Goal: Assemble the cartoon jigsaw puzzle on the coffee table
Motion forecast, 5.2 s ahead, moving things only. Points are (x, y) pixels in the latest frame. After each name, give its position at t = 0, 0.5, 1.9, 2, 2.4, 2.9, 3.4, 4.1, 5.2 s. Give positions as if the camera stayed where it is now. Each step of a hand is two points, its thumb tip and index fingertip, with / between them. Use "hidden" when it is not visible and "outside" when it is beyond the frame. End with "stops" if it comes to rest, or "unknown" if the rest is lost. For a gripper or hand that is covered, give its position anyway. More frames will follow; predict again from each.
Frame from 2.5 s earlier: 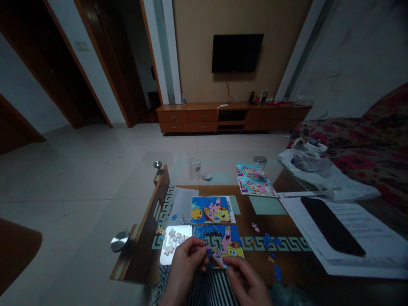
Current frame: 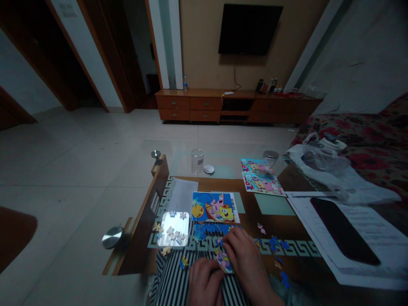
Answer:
left hand: (215, 278)/(225, 273) (215, 279)/(225, 273) (219, 265)/(221, 244) (219, 264)/(220, 245) (219, 264)/(220, 244) (209, 261)/(214, 244) (216, 263)/(219, 242) (217, 264)/(219, 242) (217, 269)/(224, 266)
right hand: (228, 242)/(224, 246) (230, 241)/(224, 244) (259, 249)/(254, 245) (258, 248)/(254, 245) (258, 249)/(253, 246) (258, 249)/(254, 246) (258, 249)/(253, 246) (258, 249)/(254, 246) (277, 247)/(273, 243)

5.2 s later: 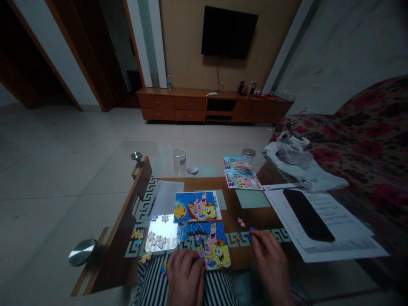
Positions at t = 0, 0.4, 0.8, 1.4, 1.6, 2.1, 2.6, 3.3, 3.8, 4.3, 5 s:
pink and blue puzzle piece: (252, 231) (238, 220) (240, 221) (240, 221) (240, 222) (240, 223) (240, 223) (198, 241) (202, 241) (206, 241) (206, 242)
left hand: (198, 267)/(206, 262) (198, 273)/(207, 266) (199, 273)/(206, 268) (153, 283)/(164, 276) (136, 248)/(146, 241) (161, 218)/(168, 217) (159, 223)/(166, 222) (191, 242)/(191, 241) (196, 238)/(199, 235) (191, 247)/(198, 247) (192, 251)/(200, 250)
right hand: (253, 238)/(250, 234) (242, 220)/(241, 220) (242, 222)/(240, 222) (241, 222)/(242, 223) (240, 222)/(242, 224) (241, 223)/(242, 224) (243, 224)/(243, 226) (204, 243)/(200, 249) (209, 241)/(208, 245) (211, 243)/(209, 247) (211, 245)/(209, 248)

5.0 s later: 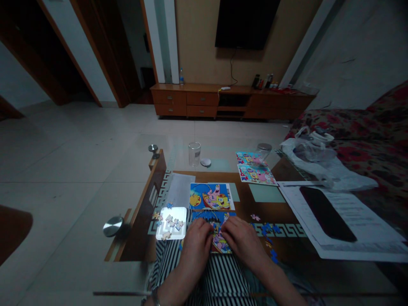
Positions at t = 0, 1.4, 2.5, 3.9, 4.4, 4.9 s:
blue and yellow puzzle piece: hidden hidden hidden (188, 251) (217, 225) (214, 225)
left hand: (208, 236)/(215, 236) (216, 230)/(219, 231) (195, 217)/(194, 219) (159, 251)/(164, 247) (216, 266)/(225, 258) (229, 265)/(230, 252)
right hand: (225, 232)/(224, 235) (229, 232)/(227, 235) (228, 232)/(225, 234) (195, 254)/(187, 252) (224, 224)/(220, 228) (222, 225)/(216, 229)

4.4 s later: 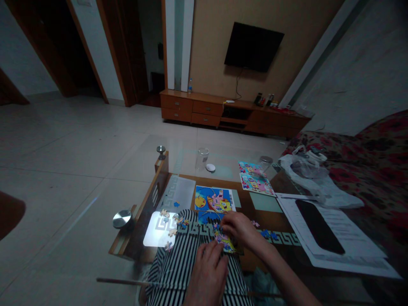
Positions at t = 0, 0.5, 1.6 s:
left hand: (220, 264)/(227, 258) (231, 265)/(231, 253) (229, 264)/(232, 255)

